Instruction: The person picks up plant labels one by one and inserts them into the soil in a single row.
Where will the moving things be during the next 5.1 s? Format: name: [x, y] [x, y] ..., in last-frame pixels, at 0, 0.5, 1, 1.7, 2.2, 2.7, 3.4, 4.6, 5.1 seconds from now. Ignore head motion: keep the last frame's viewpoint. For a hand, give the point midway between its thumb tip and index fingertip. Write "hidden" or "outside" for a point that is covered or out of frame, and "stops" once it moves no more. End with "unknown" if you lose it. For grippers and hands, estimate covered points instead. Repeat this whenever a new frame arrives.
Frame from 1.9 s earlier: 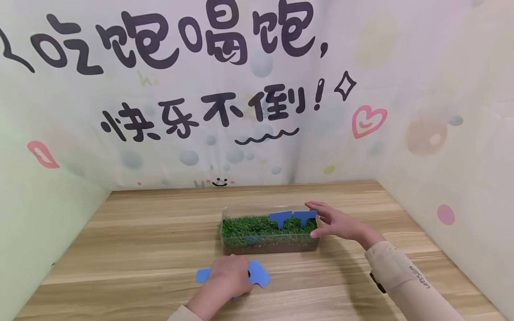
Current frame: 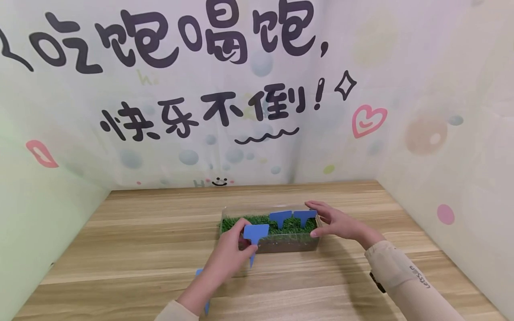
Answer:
blue T-shaped plant label: [255, 236] [252, 224] [251, 212] [254, 215] [256, 218] stops
left hand: [255, 239] [252, 226] [251, 214] [253, 216] [255, 220] [255, 222] [256, 222] [242, 214] [235, 219]

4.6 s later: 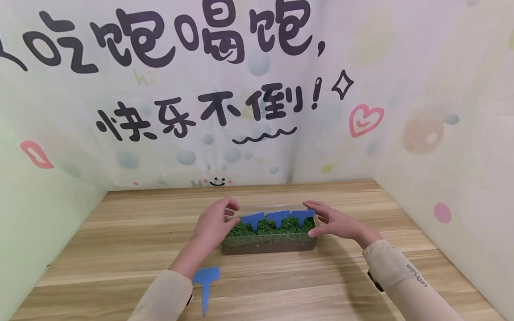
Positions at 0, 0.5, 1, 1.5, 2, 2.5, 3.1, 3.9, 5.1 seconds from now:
blue T-shaped plant label: [206, 280] [206, 280] [206, 280] [206, 280] [206, 280] [206, 280] [210, 278] [223, 281] [219, 218]
left hand: [240, 214] [232, 219] [229, 230] [225, 249] [218, 268] [208, 281] [204, 287] [217, 287] [221, 219]

